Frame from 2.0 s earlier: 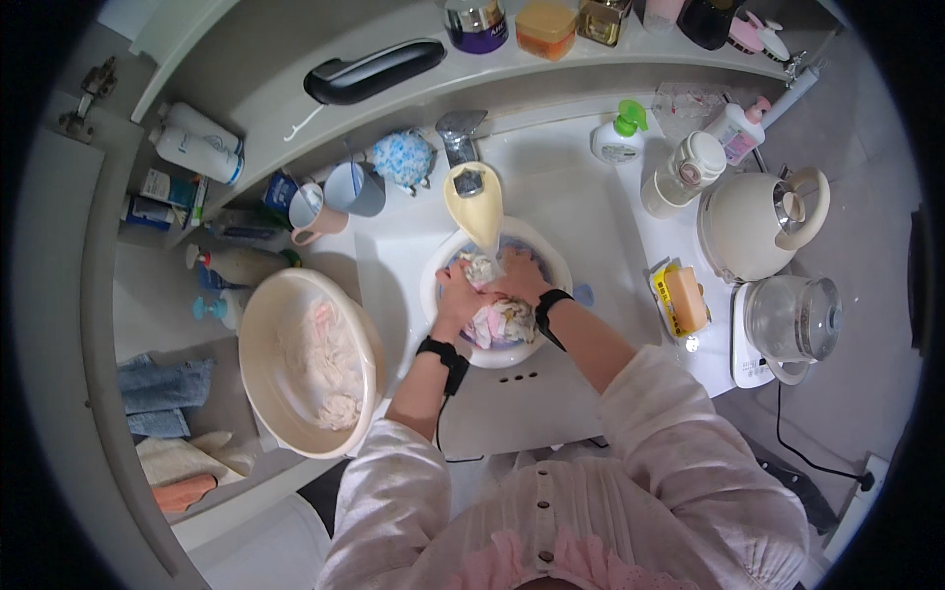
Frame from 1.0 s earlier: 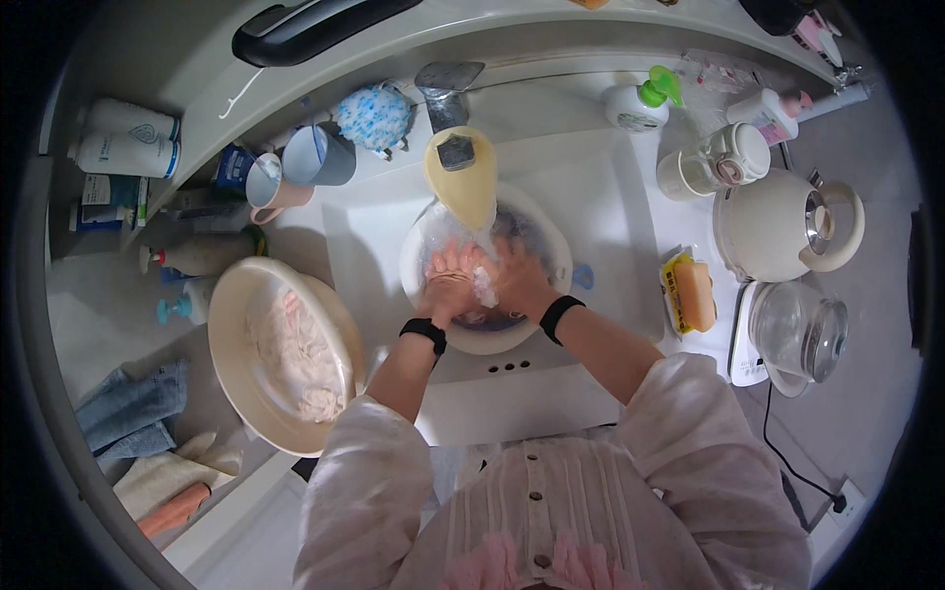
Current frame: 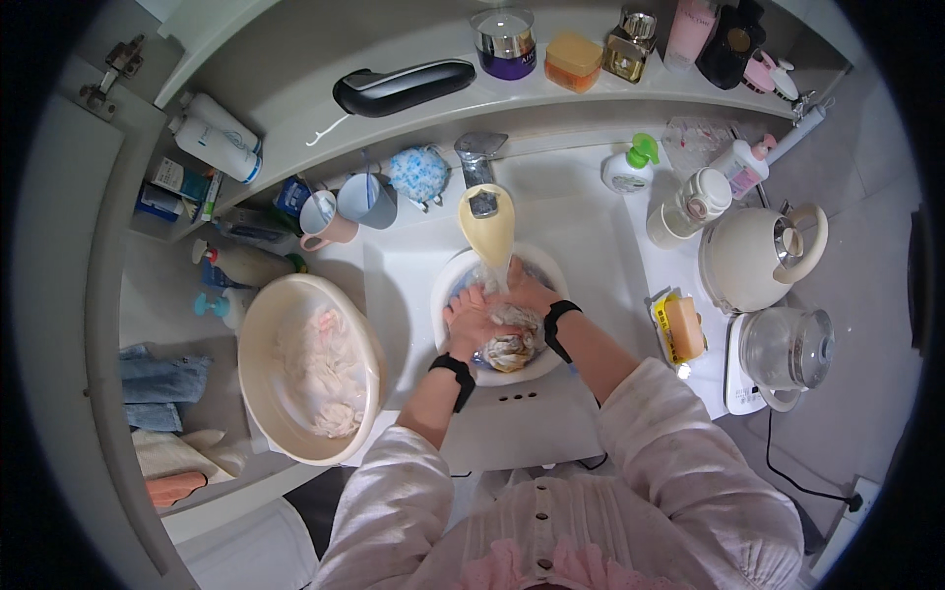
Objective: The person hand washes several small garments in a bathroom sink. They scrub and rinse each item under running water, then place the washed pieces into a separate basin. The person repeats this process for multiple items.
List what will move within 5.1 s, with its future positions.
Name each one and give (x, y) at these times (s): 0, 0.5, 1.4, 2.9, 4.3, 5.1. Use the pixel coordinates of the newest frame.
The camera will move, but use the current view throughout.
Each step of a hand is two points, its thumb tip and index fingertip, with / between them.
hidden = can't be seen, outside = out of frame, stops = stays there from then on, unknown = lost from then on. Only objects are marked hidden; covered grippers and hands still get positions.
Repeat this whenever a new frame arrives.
bunch of white patterned garments: (508, 333) (497, 323) (504, 328) (509, 337) (494, 325) (505, 313)
left hand: (517, 336)/(481, 286) (502, 362)/(481, 306) (490, 334)/(488, 290) (501, 354)/(482, 301) (496, 314)/(467, 275) (498, 287)/(483, 274)
right hand: (488, 302)/(508, 264) (501, 345)/(497, 318) (500, 335)/(511, 284) (518, 345)/(506, 291) (502, 357)/(509, 297) (504, 330)/(513, 289)

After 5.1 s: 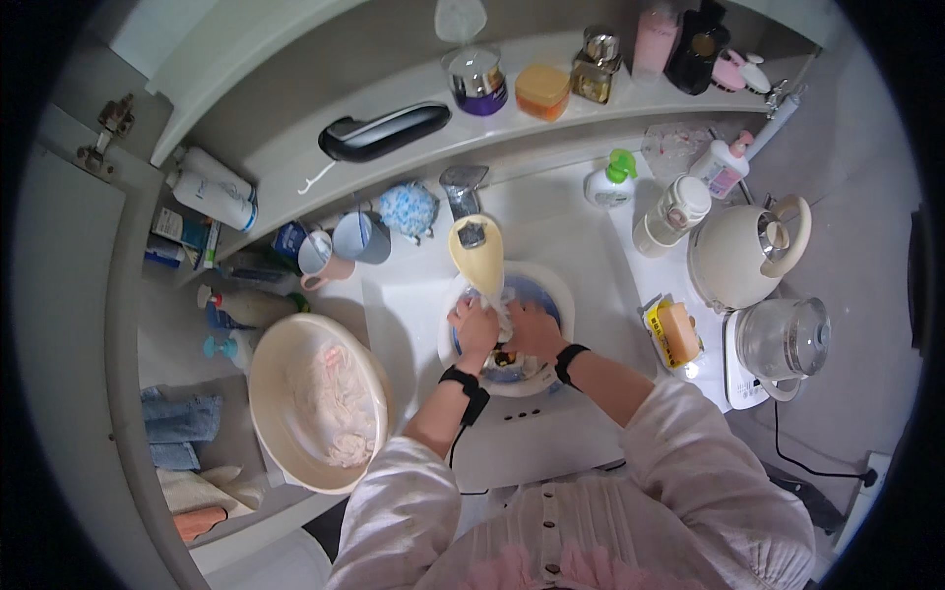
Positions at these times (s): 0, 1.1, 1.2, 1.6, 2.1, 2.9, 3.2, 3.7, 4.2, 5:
pink textured garment: hidden hidden hidden hidden hidden hidden hidden hidden (467, 325) (487, 346)
bunch of white patterned garments: (503, 335) (507, 344) (507, 342) (505, 342) (507, 353) (500, 339) (504, 353) (510, 347) (496, 352) (503, 362)
left hand: (495, 310)/(479, 298) (493, 350)/(485, 326) (490, 334)/(484, 321) (487, 345)/(481, 303) (474, 306)/(467, 316) (500, 352)/(481, 298) (502, 378)/(486, 318) (489, 347)/(485, 311) (459, 303)/(463, 306) (493, 389)/(484, 325)
right hand: (504, 351)/(509, 311) (520, 349)/(509, 309) (518, 345)/(509, 307) (500, 353)/(529, 306) (488, 323)/(501, 294) (508, 368)/(509, 309) (514, 374)/(506, 306) (507, 351)/(510, 295) (493, 346)/(483, 315) (501, 368)/(498, 326)

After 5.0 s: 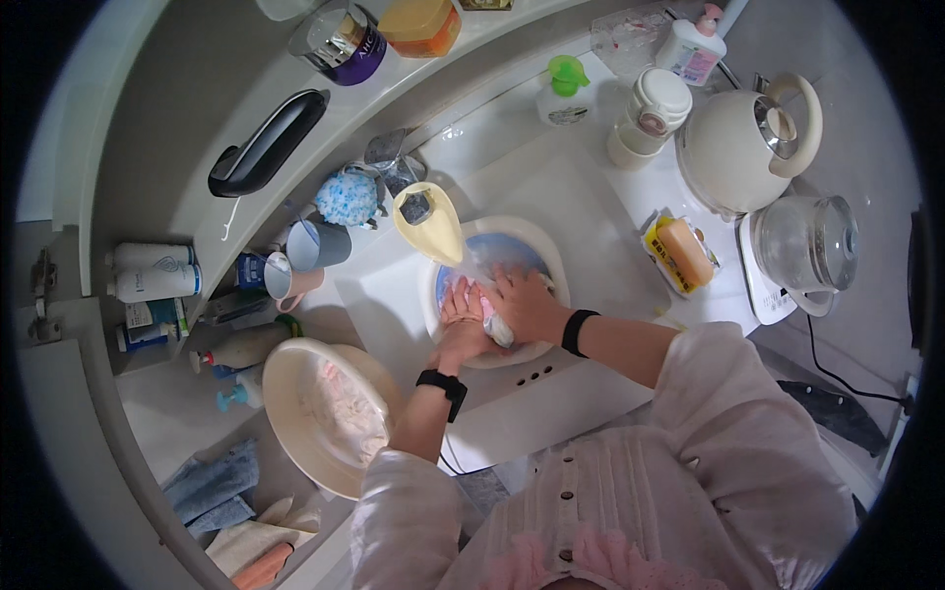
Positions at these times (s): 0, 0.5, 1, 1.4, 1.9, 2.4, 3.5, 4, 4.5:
pink textured garment: (483, 307) (470, 295) (456, 282) (448, 295) (483, 314) (454, 306) (478, 299) (472, 321) (498, 304)
bunch of white patterned garments: (502, 322) (491, 304) (501, 309) (519, 271) (500, 309) (501, 306) (508, 315) (399, 450) (399, 450)
left hand: (502, 348)/(475, 285) (489, 315)/(473, 273) (448, 281)/(455, 278) (418, 289)/(446, 266) (493, 342)/(469, 277) (499, 306)/(484, 287) (459, 297)/(472, 300) (495, 344)/(490, 328) (495, 313)/(487, 285)
right hand: (503, 327)/(486, 284) (506, 314)/(478, 268) (473, 300)/(477, 250) (473, 303)/(455, 278) (520, 327)/(498, 279) (510, 305)/(491, 271) (469, 274)/(483, 250) (483, 301)/(489, 304) (506, 278)/(496, 256)

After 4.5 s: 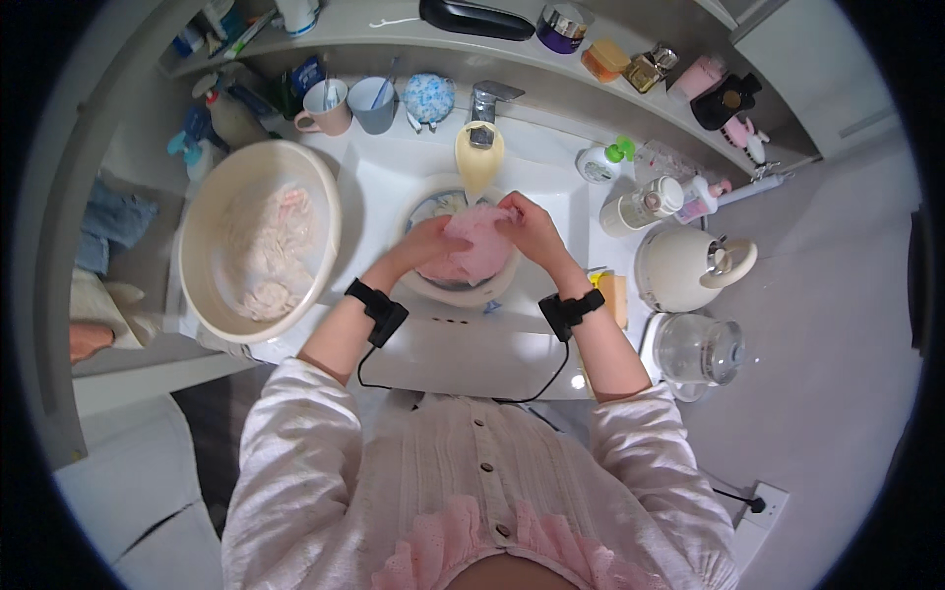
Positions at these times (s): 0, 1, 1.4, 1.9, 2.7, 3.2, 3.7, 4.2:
pink textured garment: (472, 243) (463, 233) (448, 258) (498, 257) (491, 256) (465, 260) (466, 250) (486, 245)
left hand: (468, 246)/(469, 228) (463, 204)/(463, 195) (491, 301)/(499, 283) (430, 253)/(433, 245) (469, 225)/(478, 214) (451, 215)/(469, 220) (450, 206)/(471, 217) (459, 240)/(477, 234)
right hand: (497, 227)/(500, 210) (519, 230)/(525, 230) (502, 242)/(480, 245) (530, 226)/(505, 223) (513, 225)/(496, 217) (497, 226)/(510, 234) (497, 241)/(498, 241) (512, 197)/(503, 199)

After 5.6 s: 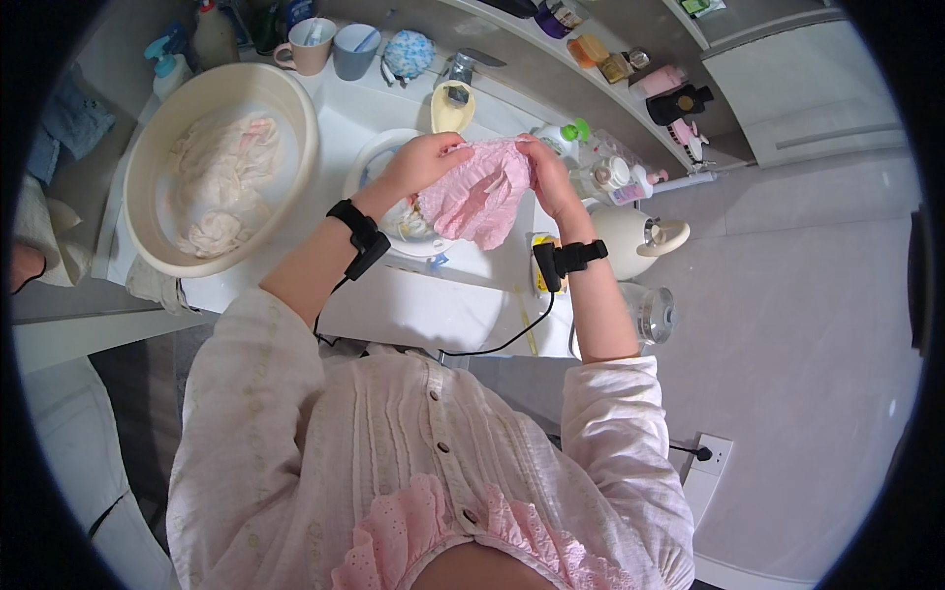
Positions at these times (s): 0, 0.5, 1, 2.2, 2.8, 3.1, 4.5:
pink textured garment: (477, 190) (493, 154) (481, 161) (471, 166) (464, 184) (444, 187) (486, 181)
left hand: (467, 161)/(463, 154) (434, 155)/(452, 167) (414, 145)/(444, 138) (429, 152)/(436, 137) (427, 169)/(411, 159) (430, 149)/(457, 164) (429, 151)/(431, 163)
right hand: (519, 145)/(508, 141) (554, 110)/(537, 106) (557, 136)/(538, 129) (544, 149)/(528, 144) (506, 151)/(498, 149) (432, 217)/(428, 205) (542, 153)/(540, 140)

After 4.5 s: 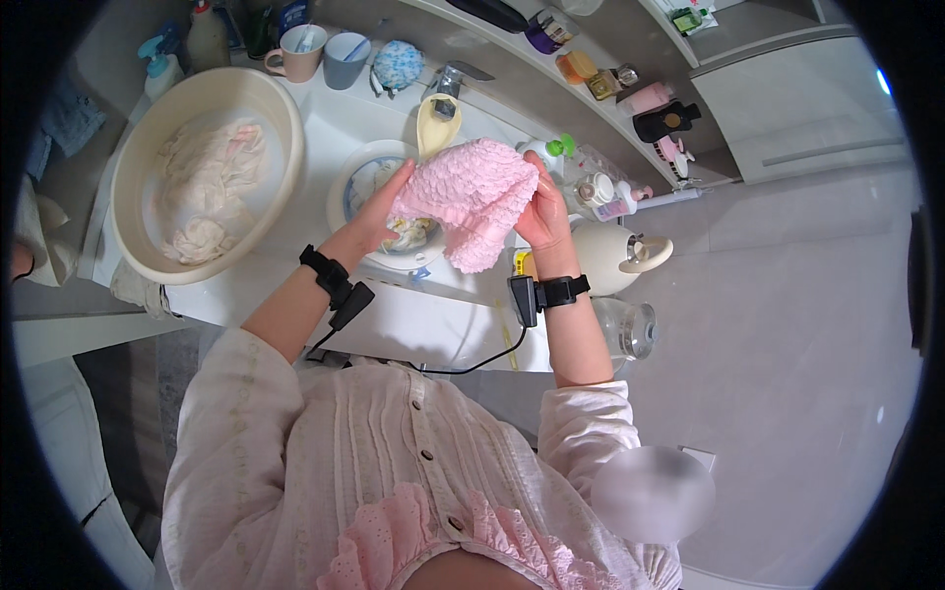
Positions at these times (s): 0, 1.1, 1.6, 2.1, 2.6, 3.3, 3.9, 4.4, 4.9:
pink textured garment: (470, 196) (456, 192) (464, 188) (482, 183) (407, 215) (381, 221) (383, 211) (368, 230) (382, 233)
bunch of white patterned garments: (394, 214) (394, 214) (394, 214) (394, 214) (394, 214) (414, 218) (425, 221) (433, 185) (437, 185)
left hand: (414, 165)/(416, 176) (422, 153)/(432, 164) (434, 205)/(434, 210) (413, 170)/(422, 193) (387, 209)/(346, 179) (365, 241)/(373, 196) (370, 228)/(374, 190) (374, 202)/(365, 180) (377, 263)/(372, 195)
right hand: (526, 169)/(525, 156) (504, 182)/(501, 158) (517, 171)/(505, 160) (532, 168)/(537, 171) (449, 201)/(458, 183) (382, 238)/(407, 188) (392, 221)/(392, 197) (383, 220)/(400, 198) (385, 250)/(398, 215)

